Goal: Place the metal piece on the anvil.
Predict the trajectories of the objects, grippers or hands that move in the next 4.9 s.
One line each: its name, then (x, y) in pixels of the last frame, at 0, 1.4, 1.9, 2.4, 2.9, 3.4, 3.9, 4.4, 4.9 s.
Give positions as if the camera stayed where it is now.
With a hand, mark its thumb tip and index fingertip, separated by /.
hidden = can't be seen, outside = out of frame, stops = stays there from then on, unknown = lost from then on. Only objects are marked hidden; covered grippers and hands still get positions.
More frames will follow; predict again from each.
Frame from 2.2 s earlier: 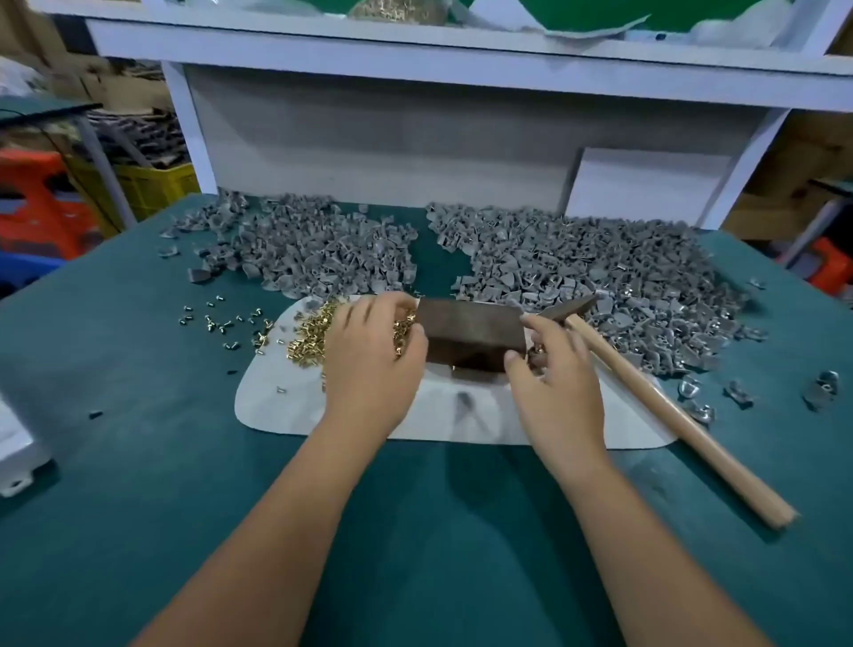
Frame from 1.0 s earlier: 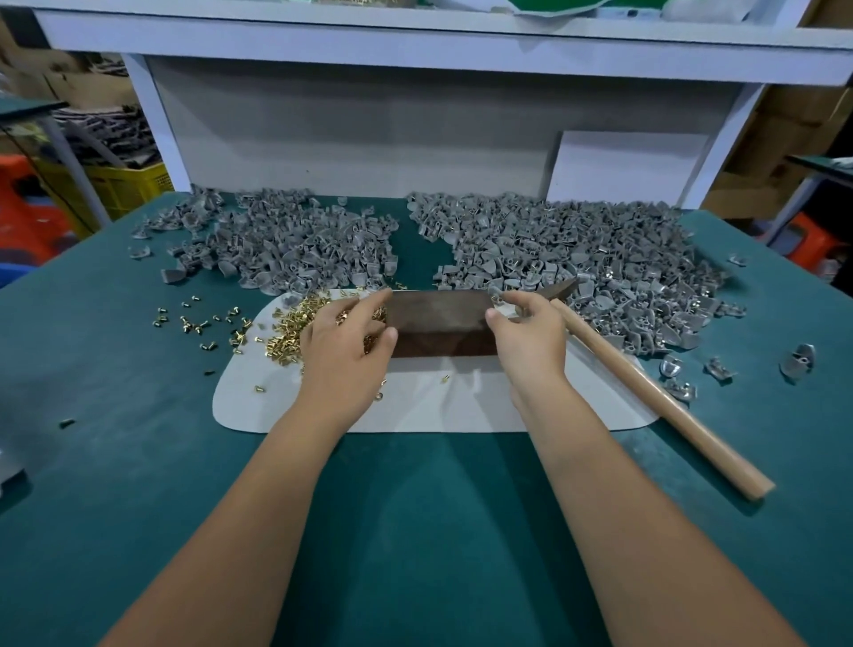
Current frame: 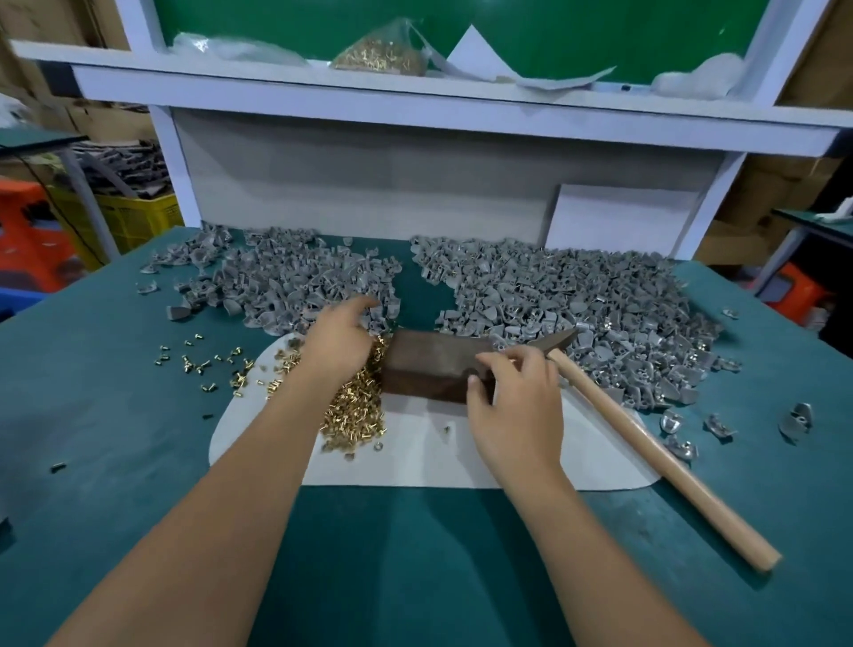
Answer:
small gray metal piece: hidden (389, 336) (378, 337) (363, 334) (376, 343) (382, 344) (382, 342) (421, 348) (425, 356)
left hand: (348, 334)/(376, 297) (394, 342)/(381, 330) (386, 333)/(369, 333) (377, 343)/(354, 326) (389, 348)/(378, 327) (391, 348)/(384, 326) (392, 344)/(383, 322) (434, 344)/(418, 340) (411, 355)/(427, 319)
right hand: (475, 376)/(479, 357) (469, 378)/(480, 349) (465, 374)/(470, 358) (365, 414)/(382, 407) (377, 419)/(383, 419) (378, 428)/(377, 426) (411, 395)/(395, 390) (468, 365)/(454, 355) (466, 352)/(454, 341)

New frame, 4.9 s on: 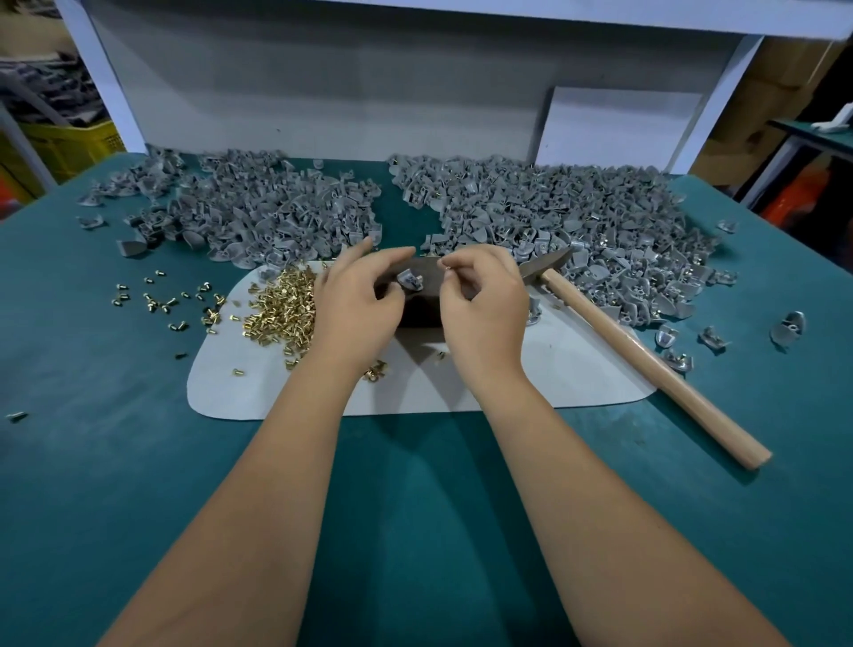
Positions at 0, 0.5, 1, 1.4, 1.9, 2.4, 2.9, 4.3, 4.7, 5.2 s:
left hand: (393, 282)/(409, 241) (428, 257)/(432, 245) (411, 257)/(418, 267) (377, 245)/(385, 262) (385, 253)/(392, 243) (382, 246)/(391, 251) (404, 258)/(419, 255) (296, 249)/(308, 293) (341, 243)/(349, 254) (406, 274)/(413, 244)
right hand: (453, 275)/(440, 263) (435, 267)/(428, 258) (420, 277)/(415, 263) (427, 274)/(424, 241) (422, 276)/(421, 242) (492, 245)/(493, 213) (410, 274)/(406, 244) (440, 270)/(432, 248) (439, 274)/(440, 270) (450, 274)/(443, 263)

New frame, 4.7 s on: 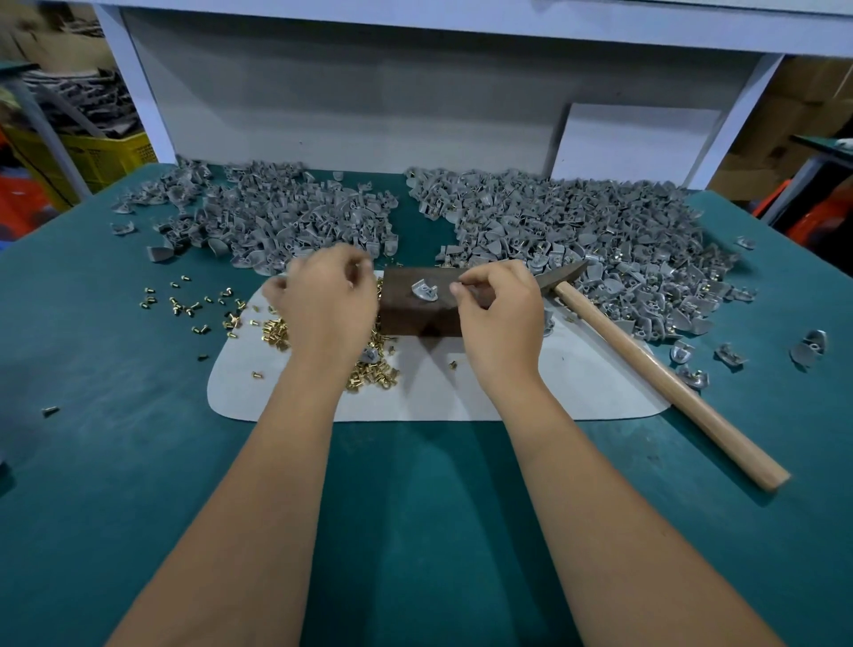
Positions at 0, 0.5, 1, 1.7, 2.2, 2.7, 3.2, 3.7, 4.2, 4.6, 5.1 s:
small brass rivet: hidden hidden (447, 273) (437, 272) (444, 276) (430, 287) hidden hidden hidden hidden hidden
left hand: (359, 252)/(367, 264) (422, 284)/(429, 255) (448, 274)/(448, 262) (432, 271)/(438, 271) (425, 270)/(433, 264) (422, 284)/(429, 284) stops
right hand: (454, 284)/(455, 281) (465, 285)/(458, 274) (453, 276)/(450, 269) (453, 268)/(447, 250) (452, 273)/(444, 274) (436, 283)/(431, 288) (435, 278)/(437, 278) (441, 283)/(435, 288) (430, 281)/(430, 284) (436, 282)/(434, 291) (437, 284)/(433, 292)

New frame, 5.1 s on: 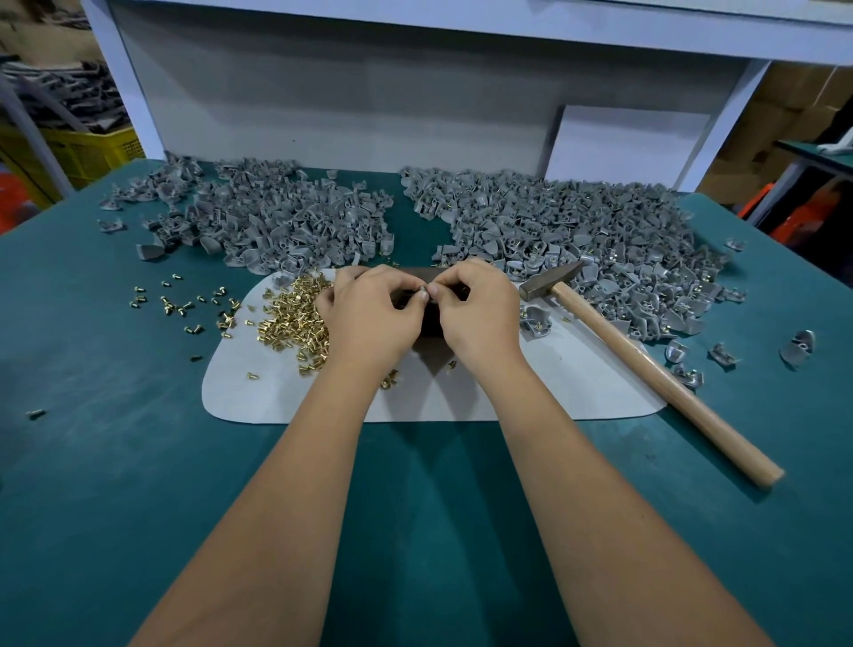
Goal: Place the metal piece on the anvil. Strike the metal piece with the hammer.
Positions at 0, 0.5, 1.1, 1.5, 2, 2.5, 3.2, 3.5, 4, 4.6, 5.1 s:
wooden-handled hammer: (648, 368) (648, 368) (644, 371) (606, 305) (581, 315) (563, 324) (566, 333) (562, 330) (559, 339) (555, 334) (549, 344)
right hand: (435, 284)/(432, 291) (499, 263)/(489, 246) (597, 323)/(608, 335) (562, 261)/(568, 254) (522, 270)/(518, 221) (511, 291)/(509, 239) (513, 291)/(502, 240) (514, 286)/(504, 235) (505, 307)/(491, 248) (510, 321)/(493, 261) (495, 321)/(484, 260)

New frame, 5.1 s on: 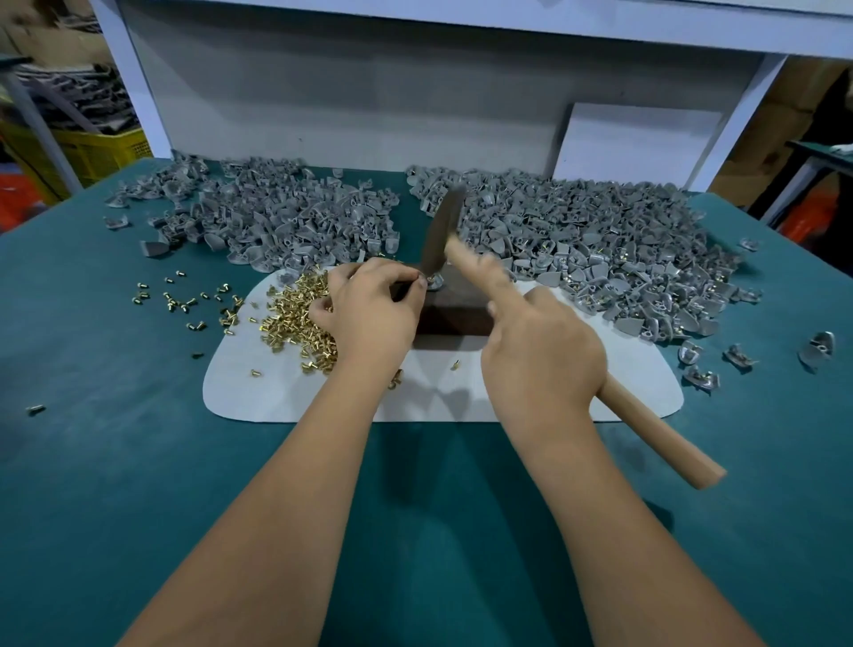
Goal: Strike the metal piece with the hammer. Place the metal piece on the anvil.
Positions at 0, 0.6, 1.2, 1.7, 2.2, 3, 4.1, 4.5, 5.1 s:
wooden-handled hammer: (560, 343) (600, 338) (626, 387) (626, 387) (626, 387) (627, 377) (583, 342) (571, 351) (571, 351)
left hand: (419, 271)/(423, 279) (415, 271)/(423, 282) (425, 275)/(432, 280) (425, 274)/(431, 275) (426, 276)/(431, 274) stops
right hand: (503, 320)/(492, 256) (560, 292)/(564, 241) (446, 273)/(442, 267) (438, 274)/(436, 281) (443, 275)/(437, 283) (584, 286)/(600, 300) (545, 305)/(544, 296) (445, 279)/(437, 279) (445, 281)/(440, 285)

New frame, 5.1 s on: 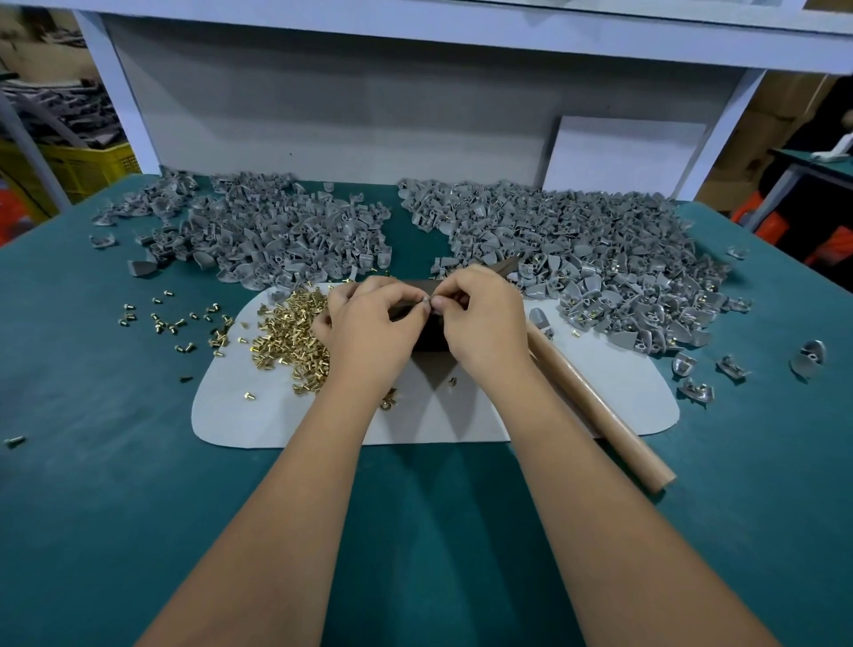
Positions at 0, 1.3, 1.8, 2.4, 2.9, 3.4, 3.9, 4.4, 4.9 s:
wooden-handled hammer: (565, 374) (600, 339) (573, 347) (556, 374) (555, 376) (588, 355) (592, 379) (588, 387) hidden
left hand: (425, 295)/(429, 301) (426, 295)/(424, 301) (420, 295)/(420, 302) (422, 294)/(420, 299) (421, 294)/(421, 299) (419, 291)/(423, 298) (419, 294)/(426, 303) (430, 294)/(435, 284) (358, 280)/(369, 249)
right hand: (438, 298)/(433, 302) (563, 290)/(581, 292) (524, 311)/(508, 252) (513, 342)/(489, 268) (515, 347)/(493, 266) (551, 318)/(552, 256) (556, 342)/(557, 341) (436, 301)/(431, 282) (493, 243)/(522, 201)

